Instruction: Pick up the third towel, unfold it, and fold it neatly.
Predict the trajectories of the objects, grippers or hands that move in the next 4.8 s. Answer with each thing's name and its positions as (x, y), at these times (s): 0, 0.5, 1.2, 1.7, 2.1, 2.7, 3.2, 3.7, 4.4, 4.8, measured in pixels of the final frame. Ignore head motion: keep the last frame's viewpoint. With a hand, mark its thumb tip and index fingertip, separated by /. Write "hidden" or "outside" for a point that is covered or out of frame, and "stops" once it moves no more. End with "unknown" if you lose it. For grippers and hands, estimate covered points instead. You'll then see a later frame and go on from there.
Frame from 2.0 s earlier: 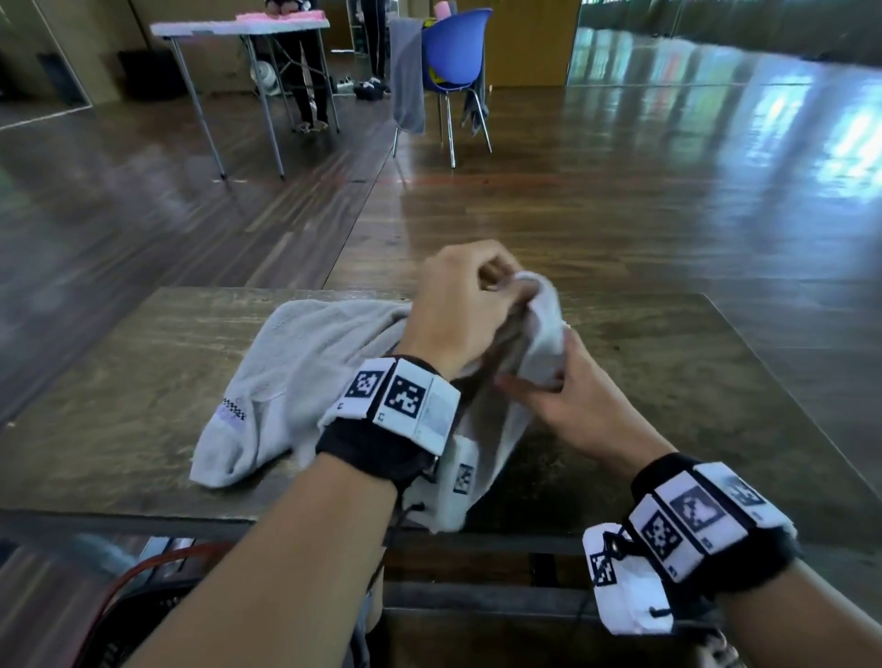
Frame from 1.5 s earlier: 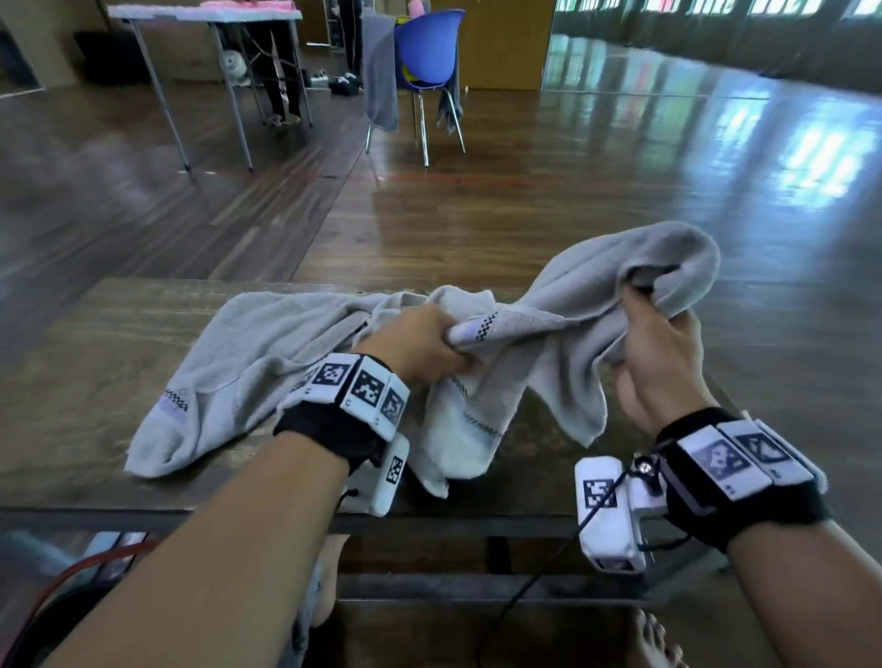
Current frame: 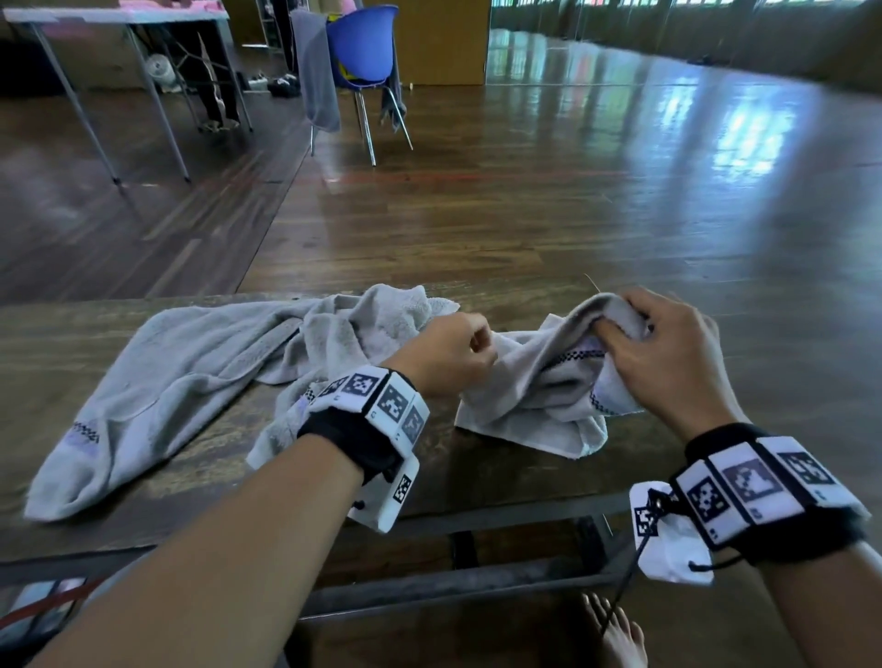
grey towel with checkered stripe: (549, 383) (547, 389) (548, 391) (488, 388) (482, 372) (490, 374) (508, 434) (517, 240) (510, 231) (518, 230)
left hand: (493, 349)/(486, 358) (514, 346)/(508, 349) (500, 398)/(490, 410) (443, 380)/(424, 387) (396, 285)/(390, 307) (454, 319)/(438, 332) (495, 404)/(497, 398) (420, 206)/(420, 206) (423, 192)/(420, 204) (429, 194)/(426, 209)
right hand: (605, 317)/(613, 330) (583, 341)/(586, 338) (600, 393)/(601, 403) (526, 399)/(528, 401) (589, 361)/(586, 356) (565, 325)/(568, 328) (522, 399)/(522, 404) (621, 201)/(623, 199) (638, 188)/(643, 188) (648, 191)/(655, 194)

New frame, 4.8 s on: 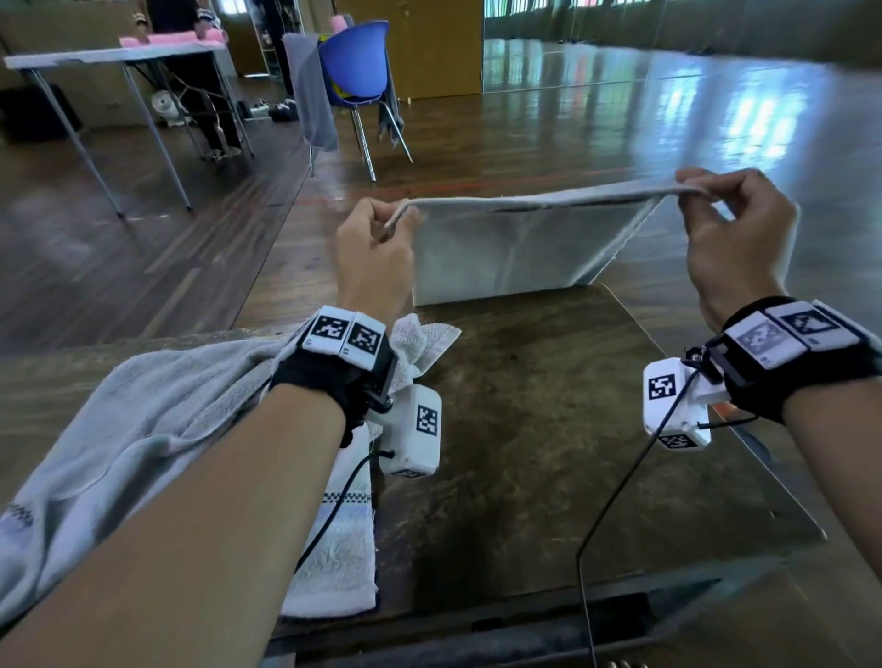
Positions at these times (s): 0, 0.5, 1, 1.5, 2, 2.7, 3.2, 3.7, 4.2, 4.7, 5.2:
grey towel with checkered stripe: (521, 244) (552, 341) (572, 469) (557, 461) (551, 507) (552, 499) (550, 490) (545, 469) (545, 471) (542, 469) (542, 462)
left hand: (411, 209)/(408, 226) (439, 335)/(419, 347) (427, 539)/(398, 548) (432, 431)/(410, 445) (421, 495)/(396, 506) (424, 459)/(404, 471) (429, 458)/(409, 461) (414, 373)/(406, 386) (430, 396)/(427, 399) (439, 409)/(434, 412) (416, 374)/(413, 382)
right hand: (679, 186)/(689, 188) (695, 355)/(691, 357) (772, 545)/(783, 563) (711, 453)/(713, 466) (690, 496)/(703, 513) (705, 466)/(714, 483) (658, 463)/(673, 471) (668, 365)/(664, 368) (633, 395)/(642, 402) (627, 381)/(631, 377) (637, 376)/(640, 369)

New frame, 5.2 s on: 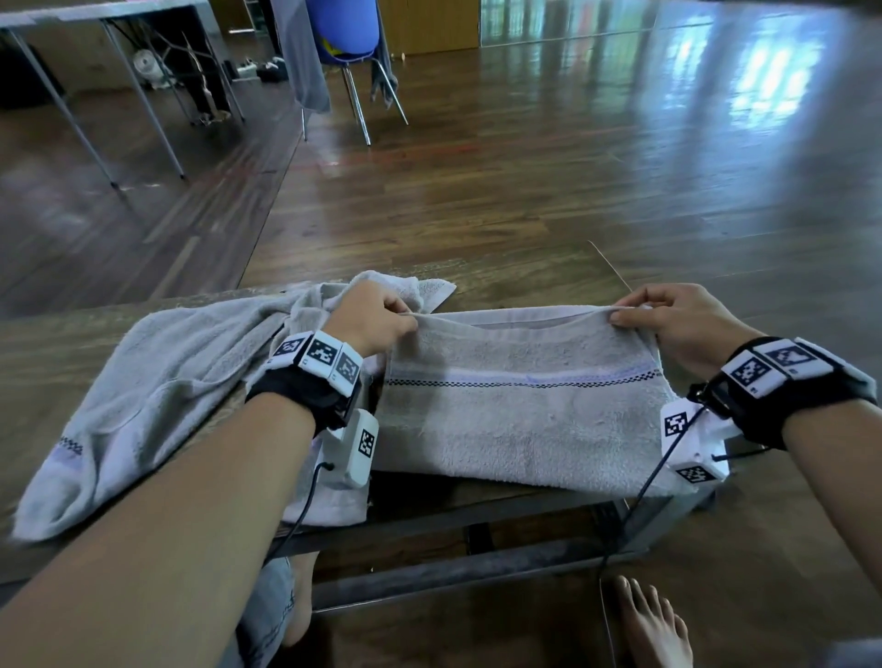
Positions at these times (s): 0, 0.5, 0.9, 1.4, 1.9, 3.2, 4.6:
grey towel with checkered stripe: (524, 397) (522, 391) (529, 393) (540, 318) (537, 367) (535, 401) (532, 367)
left hand: (410, 322)/(409, 329) (395, 327)/(399, 331) (402, 317)/(406, 308) (399, 221)/(399, 225) (395, 388)/(392, 384) (416, 356)/(411, 362) (393, 375)/(374, 380)
right hand: (610, 319)/(614, 314) (618, 303)/(625, 300) (639, 310)/(642, 305) (718, 197)/(724, 200) (723, 410)/(726, 408) (637, 354)/(639, 356) (681, 378)/(702, 401)

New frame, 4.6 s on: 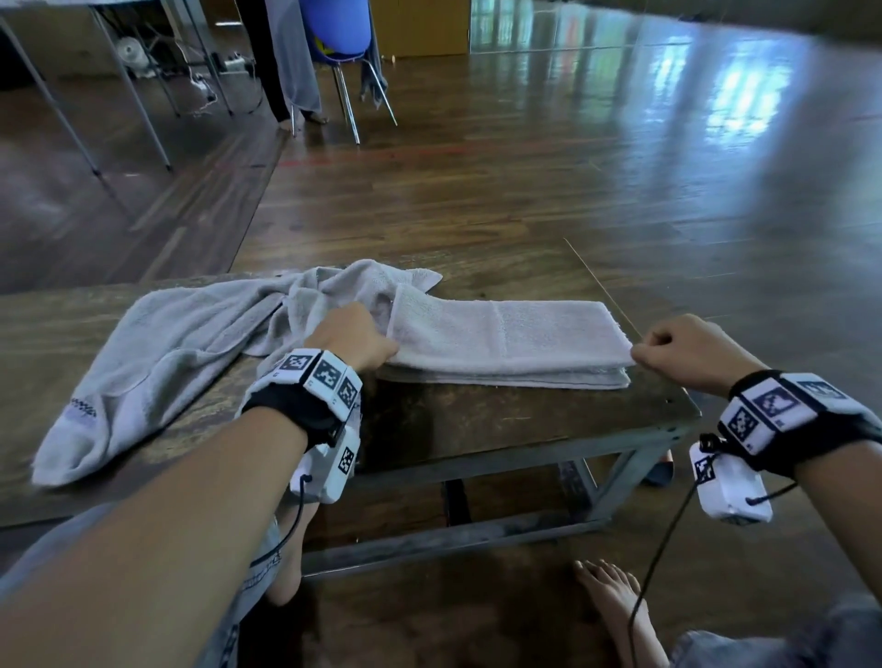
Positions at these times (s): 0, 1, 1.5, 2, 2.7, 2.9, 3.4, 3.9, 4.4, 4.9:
grey towel with checkered stripe: (507, 342) (515, 366) (508, 374) (507, 374) (510, 351) (512, 358) (521, 380) (528, 381) (531, 378) (503, 387)
left hand: (384, 348)/(367, 351) (499, 388)/(492, 348) (476, 395)/(451, 341) (466, 398)/(430, 340) (436, 401)/(450, 380) (421, 409)/(466, 388) (475, 347)/(468, 377) (483, 350)/(474, 343) (480, 349)/(462, 338) (489, 380)/(479, 366)
right hand: (634, 352)/(649, 371) (501, 401)/(498, 361) (532, 394)/(548, 347) (542, 388)/(599, 343) (578, 446)/(528, 362) (552, 462)/(518, 404) (566, 343)/(579, 338) (576, 347)/(593, 331) (568, 343)/(573, 338) (525, 334)/(530, 333)

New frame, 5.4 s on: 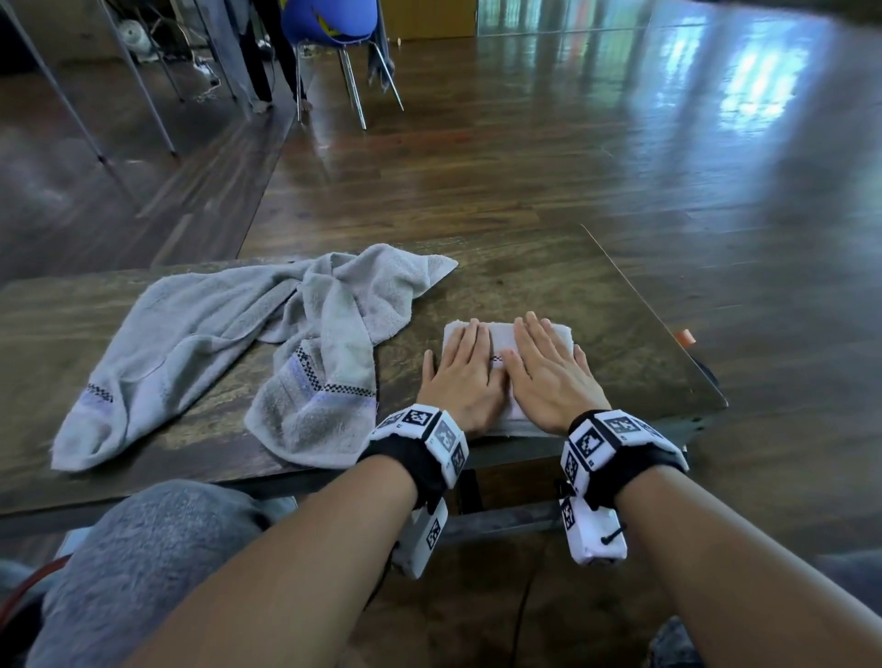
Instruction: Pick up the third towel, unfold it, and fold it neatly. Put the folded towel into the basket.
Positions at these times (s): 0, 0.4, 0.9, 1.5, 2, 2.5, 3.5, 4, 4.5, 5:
grey towel with checkered stripe: (506, 372) (503, 376) (507, 379) (332, 333) outside outside outside hidden hidden hidden
grey towel with checkered stripe: (338, 347) (338, 347) (338, 347) (338, 347) (338, 347) (338, 347) (338, 347) (338, 347) (359, 328) (447, 226)
left hand: (501, 358)/(484, 324) (480, 366)/(464, 327) (487, 367)/(451, 346) (293, 311)/(295, 309) outside outside outside (19, 286)/(57, 330) (336, 353)/(324, 349) (401, 191)/(418, 211)
right hand: (509, 352)/(520, 321) (511, 367)/(543, 327) (510, 376)/(531, 337) (370, 310)/(410, 259) outside outside outside outside (402, 354)/(407, 347) (480, 259)/(482, 260)

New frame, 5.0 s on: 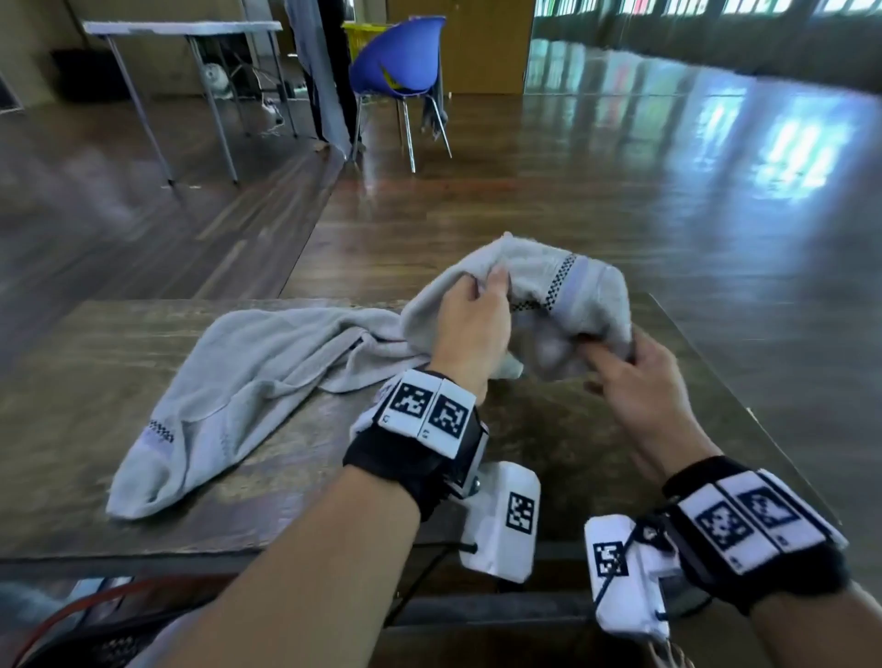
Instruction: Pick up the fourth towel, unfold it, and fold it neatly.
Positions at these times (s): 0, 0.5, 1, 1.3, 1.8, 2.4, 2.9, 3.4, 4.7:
grey towel with checkered stripe: (531, 296) (565, 394) (527, 354) (533, 327) (510, 425) (555, 454) (564, 383) (555, 265) (576, 425)
left hand: (498, 263)/(508, 281) (588, 366)/(611, 317) (440, 259)/(427, 300) (405, 257)/(436, 235) (470, 374)/(445, 397) (510, 389)/(486, 393) (541, 333)/(520, 334) (453, 243)/(472, 237) (457, 439)/(451, 453)
right hand: (571, 338)/(575, 340) (594, 351)/(575, 341) (621, 322)/(626, 343) (691, 285)/(673, 276) (578, 378)/(602, 404) (585, 417)/(588, 430) (582, 315)/(601, 338) (674, 225)/(664, 239) (726, 464)/(708, 475)

